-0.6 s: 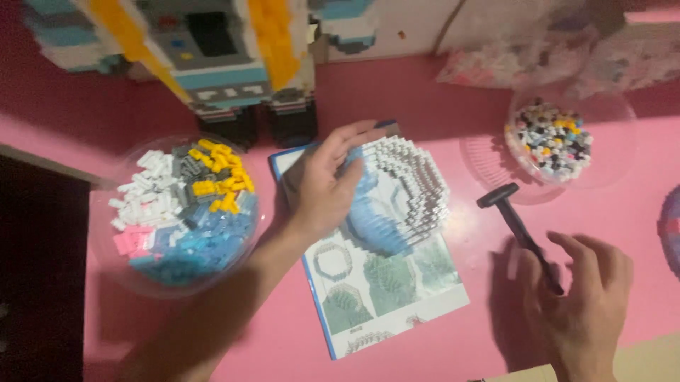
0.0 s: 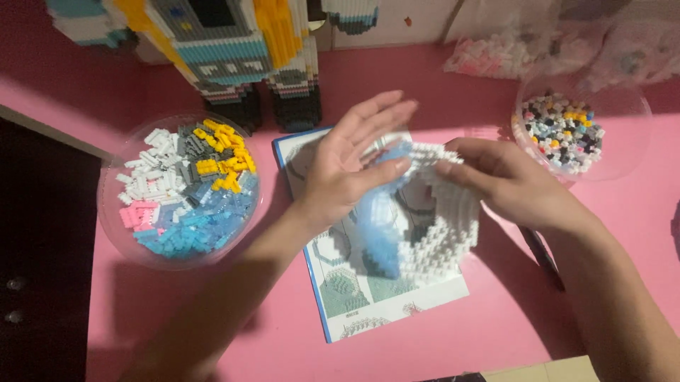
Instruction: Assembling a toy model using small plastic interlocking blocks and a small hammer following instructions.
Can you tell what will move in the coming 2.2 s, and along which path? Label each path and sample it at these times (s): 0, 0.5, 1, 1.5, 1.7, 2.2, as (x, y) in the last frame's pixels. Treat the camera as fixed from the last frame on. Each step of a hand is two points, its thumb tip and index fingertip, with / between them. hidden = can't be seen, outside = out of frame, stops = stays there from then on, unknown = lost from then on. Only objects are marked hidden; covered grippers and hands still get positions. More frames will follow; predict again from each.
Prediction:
white and blue ring-shaped block model: (418, 210) (441, 166) (428, 132) (466, 133) (457, 138) (444, 151)
left hand: (402, 165)/(396, 98) (375, 143)/(416, 145) (386, 151)/(398, 131) (363, 124)/(386, 130) (374, 139)/(386, 133) (390, 168)/(395, 162)
right hand: (451, 172)/(437, 176) (482, 127)/(463, 122) (467, 161)/(457, 131) (509, 129)/(513, 116) (494, 132)/(507, 117) (484, 150)/(496, 118)

